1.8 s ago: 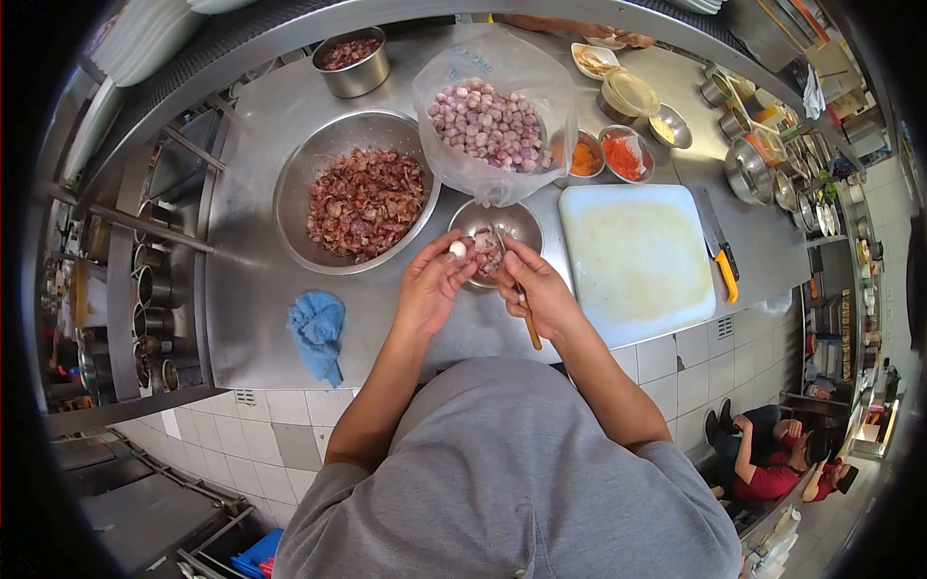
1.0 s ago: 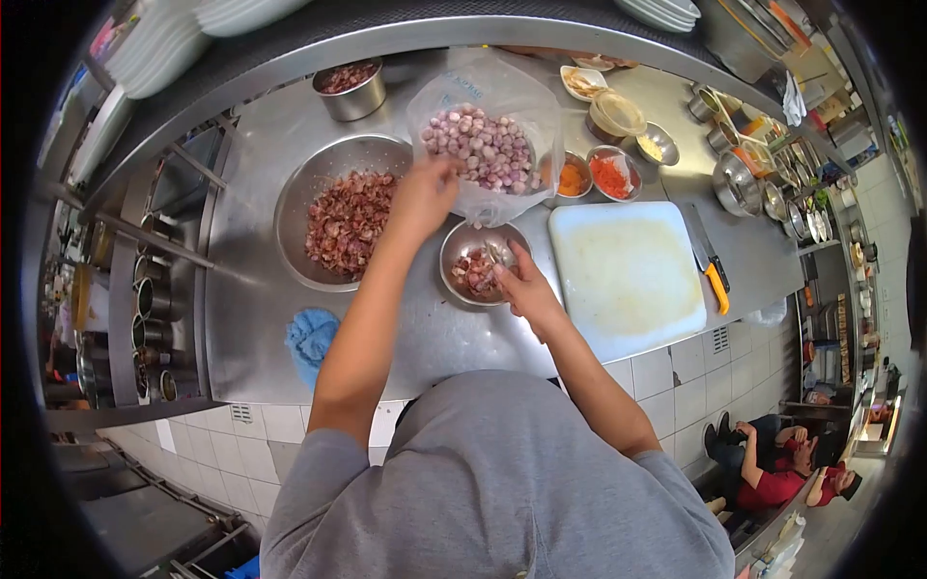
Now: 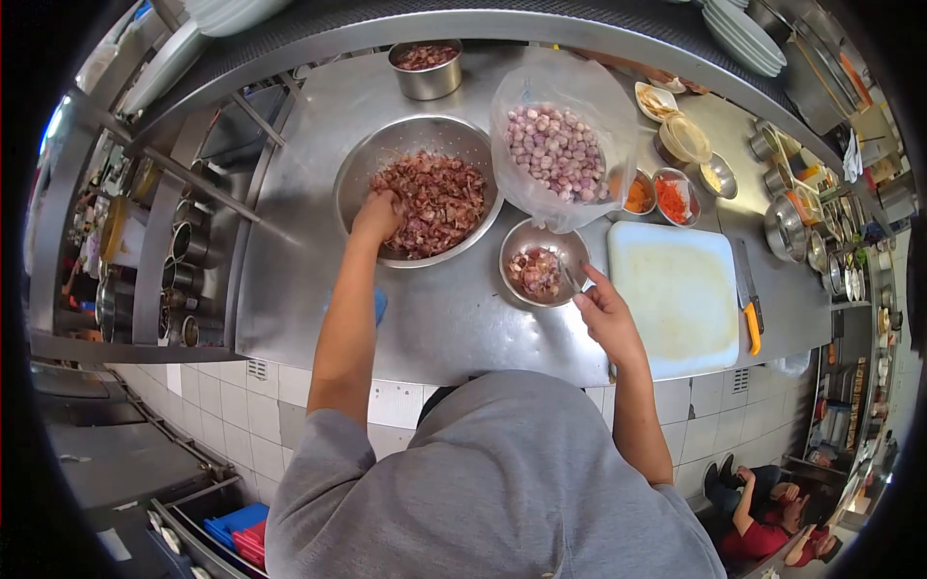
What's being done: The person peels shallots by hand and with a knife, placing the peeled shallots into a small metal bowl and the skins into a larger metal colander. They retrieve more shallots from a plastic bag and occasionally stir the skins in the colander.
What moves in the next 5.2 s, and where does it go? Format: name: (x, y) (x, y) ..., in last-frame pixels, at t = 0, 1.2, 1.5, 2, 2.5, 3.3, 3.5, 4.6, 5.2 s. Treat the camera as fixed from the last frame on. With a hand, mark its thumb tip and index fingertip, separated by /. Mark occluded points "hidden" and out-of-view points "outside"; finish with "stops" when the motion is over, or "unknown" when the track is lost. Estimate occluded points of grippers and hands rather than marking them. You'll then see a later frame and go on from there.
paring knife with wooden handle: (584, 297) (584, 293) (588, 294) (581, 292) (561, 288) (557, 291) (555, 292) (572, 295) (572, 293)
reddish-skinned shallot: hidden hidden (397, 200) (409, 203) (479, 232) (531, 263) (532, 268) (545, 262) (531, 264)
left hand: (398, 212)/(392, 200) (410, 226)/(402, 211) (405, 220)/(408, 200) (408, 209)/(412, 193) (486, 242)/(491, 227) (529, 271)/(537, 256) (532, 278)/(539, 263) (535, 263)/(544, 252) (526, 265)/(533, 251)
right hand: (576, 298)/(584, 267) (571, 296)/(572, 271) (576, 297)/(578, 270) (570, 296)/(570, 269) (550, 293)/(550, 255) (547, 295)/(550, 254) (546, 293)/(545, 267) (571, 261)/(563, 263) (567, 263)/(558, 255)

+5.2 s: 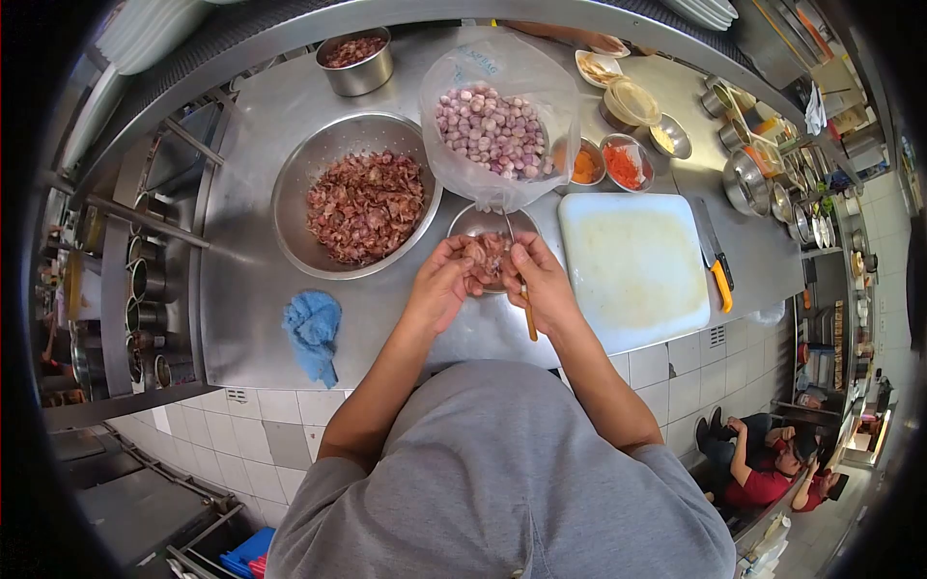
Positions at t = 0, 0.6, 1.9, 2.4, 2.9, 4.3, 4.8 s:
paring knife with wooden handle: (521, 279) (496, 277) (495, 281) (516, 293) stops
right hand: (512, 249)/(502, 241) (487, 278)/(481, 241) (489, 285)/(480, 251) (505, 264)/(491, 255) (514, 253)/(503, 243) (507, 263)/(497, 246) (509, 259)/(498, 250)

